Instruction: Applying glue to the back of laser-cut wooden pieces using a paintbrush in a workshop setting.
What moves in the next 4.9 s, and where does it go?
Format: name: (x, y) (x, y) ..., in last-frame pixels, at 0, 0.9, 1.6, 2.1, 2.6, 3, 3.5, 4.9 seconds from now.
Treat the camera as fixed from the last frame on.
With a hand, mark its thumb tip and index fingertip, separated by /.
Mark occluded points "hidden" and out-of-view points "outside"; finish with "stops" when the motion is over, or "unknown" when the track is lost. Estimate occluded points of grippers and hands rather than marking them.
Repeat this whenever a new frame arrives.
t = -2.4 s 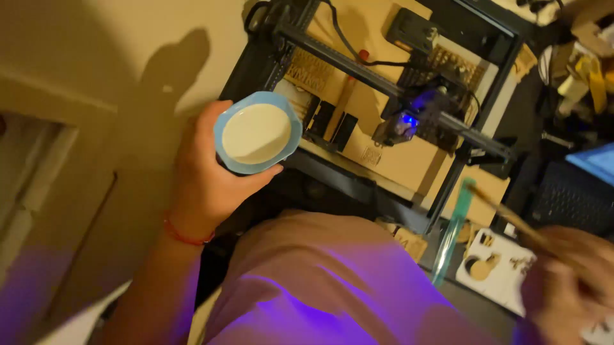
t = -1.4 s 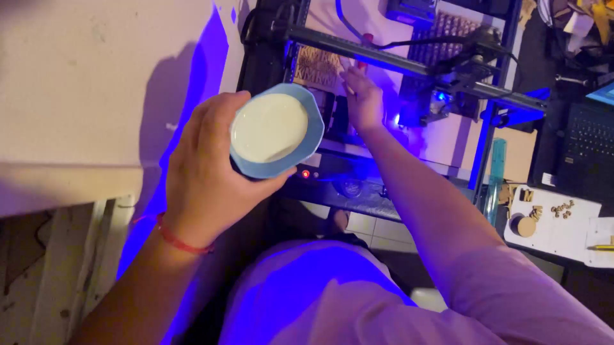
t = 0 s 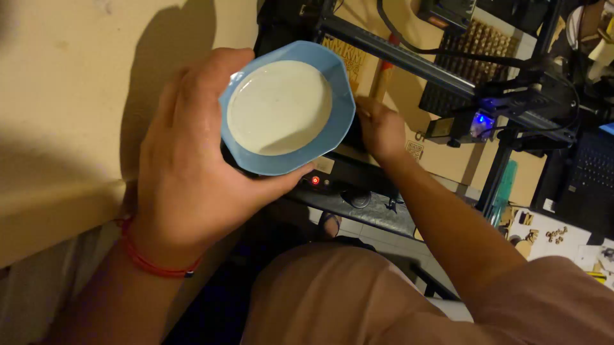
blue glue cup: (287, 108) (284, 109) (278, 109) (277, 109) (275, 108) (292, 111) (320, 176) (525, 267)
flat wooden-handled paintbrush: (363, 111) hidden hidden hidden (379, 111) (396, 134) (530, 300) outside
left hand: (304, 168)/(249, 59) (301, 167)/(244, 59) (304, 166)/(240, 59) (303, 166)/(244, 60) (304, 164)/(247, 55) (314, 170)/(273, 66) (346, 229)/(346, 151) (556, 305)/(562, 258)
right hand: (360, 106)/(352, 97) (343, 96)/(335, 89) (351, 74)/(344, 58) (339, 102)/(330, 102) (372, 102)/(365, 88) (402, 150)/(396, 137) (539, 319)/(534, 307) outside

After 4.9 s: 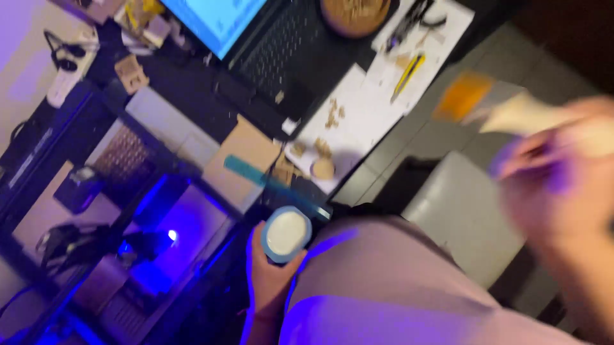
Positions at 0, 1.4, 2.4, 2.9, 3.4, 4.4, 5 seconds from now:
blue glue cup: (286, 234) (372, 112) stops
flat wooden-handled paintbrush: (532, 115) outside (370, 64) (396, 61) (413, 59) (396, 81) (405, 99)
left hand: (302, 253)/(263, 224) (395, 274)/(388, 269) (521, 337)/(513, 330) unknown
right hand: (562, 129)/(564, 119) outside (383, 55)/(376, 56) (414, 39)/(409, 47) (429, 54)/(413, 60) (399, 89)/(389, 86) unknown

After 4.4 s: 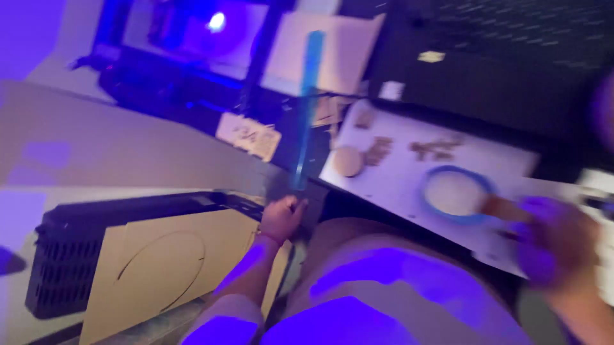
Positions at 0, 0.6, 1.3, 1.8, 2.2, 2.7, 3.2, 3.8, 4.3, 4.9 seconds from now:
flat wooden-handled paintbrush: (528, 217) (494, 237) (438, 271) (432, 310) (424, 296) (494, 253) (475, 249) (467, 223) (534, 203) (496, 215)
wooden plaque engraved with 34 and QR code: (255, 138) (259, 131) (314, 213) (365, 257) (354, 281) (341, 243) (342, 214) (392, 221) (392, 222) (393, 211)
left hand: (303, 204)/(295, 209) (262, 151)/(234, 138) (280, 250)/(293, 219) (318, 304)/(342, 278) (314, 327)/(363, 271) (300, 299)/(350, 210) (309, 257)/(344, 179) (371, 259)/(394, 185) (372, 263)/(390, 185) (369, 252)/(388, 175)

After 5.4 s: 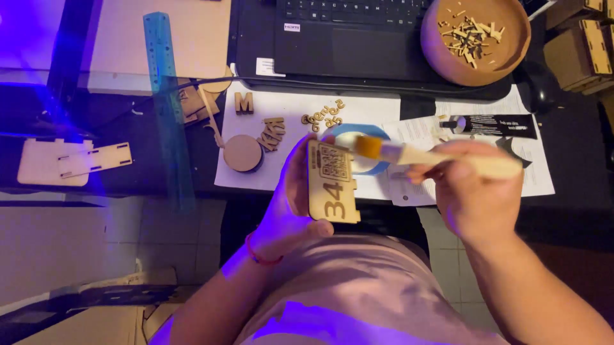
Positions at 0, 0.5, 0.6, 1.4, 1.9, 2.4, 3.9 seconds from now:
flat wooden-handled paintbrush: (434, 159) (430, 215) (413, 247) (423, 291) (434, 296) (421, 316) (495, 224)
wooden plaque engraved with 34 and QR code: (333, 182) (345, 200) (345, 201) (348, 208) (352, 218) (351, 220) (363, 229)
left hand: (328, 231)/(314, 139) (329, 260)/(338, 143) (327, 263)/(344, 145) (320, 276)/(354, 146) (314, 280)/(359, 151) (310, 285)/(364, 152) (328, 296)/(370, 161)
right hand: (454, 165)/(436, 153) (424, 231)/(412, 212) (417, 257)/(404, 239) (424, 304)/(413, 281) (434, 333)/(421, 299) outside/(412, 319) (527, 258)/(503, 241)

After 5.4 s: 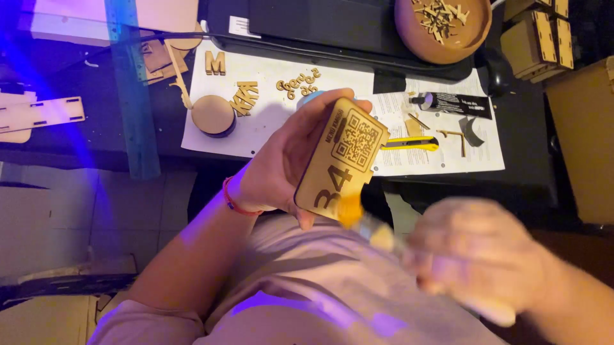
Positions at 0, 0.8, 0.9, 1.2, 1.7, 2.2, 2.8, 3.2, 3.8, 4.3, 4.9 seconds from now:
flat wooden-handled paintbrush: (420, 259) (455, 203) (475, 199) (449, 156) (431, 223) (452, 186) (401, 102) (348, 107) (391, 68) (392, 74) (387, 96)
wooden plaque engraved with 34 and QR code: (342, 160) (338, 164) (338, 167) (338, 178) (331, 181) (337, 191) (245, 160) (247, 155) (265, 130) (277, 142) (265, 158)
left hand: (303, 226)/(344, 94) (298, 226)/(344, 99) (296, 228)/(345, 101) (297, 237)/(356, 114) (285, 234)/(356, 122) (291, 244)/(359, 131) (215, 216)/(247, 103) (217, 203)/(243, 104) (237, 170)/(265, 80) (240, 184)/(290, 84) (205, 196)/(299, 98)
right hand: (431, 286)/(423, 266) (458, 232)/(451, 223) (475, 220)/(471, 206) (433, 154)/(436, 154) (443, 246)/(428, 228) (437, 189)/(436, 179) (386, 110)/(396, 104) (337, 110)/(343, 112) (391, 58)/(390, 66) (392, 60)/(390, 69) (387, 80)/(386, 92)

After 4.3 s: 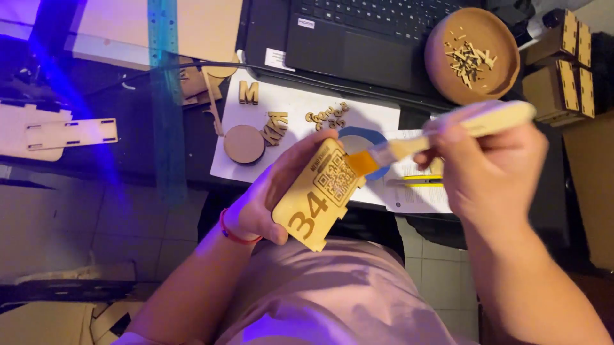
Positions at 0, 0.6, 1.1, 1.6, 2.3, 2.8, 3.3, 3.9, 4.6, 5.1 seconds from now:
flat wooden-handled paintbrush: (436, 137) (430, 157) (471, 165) (456, 163) (440, 266) (427, 285) (407, 313) (488, 285) (479, 317) (508, 302)
wooden plaque engraved with 34 and QR code: (318, 195) (310, 214) (305, 217) (327, 231) (331, 234) (346, 239) (354, 238) (359, 242) (352, 249) (337, 233)
left hand: (283, 239)/(331, 134) (254, 257)/(341, 151) (240, 257)/(342, 154) (264, 282)/(363, 166) (278, 296)/(361, 161) (301, 309)/(365, 168) (310, 313)/(374, 171) (316, 314)/(376, 173) (300, 319)/(380, 177) (278, 286)/(363, 160)
right hand: (439, 125)/(434, 130) (432, 143)/(429, 152) (482, 145)/(477, 152) (460, 150)/(451, 163) (436, 300)/(450, 276) (425, 308)/(432, 284) (413, 336)/(423, 313) (493, 306)/(515, 285) outside/(472, 326) (503, 335)/(504, 305)

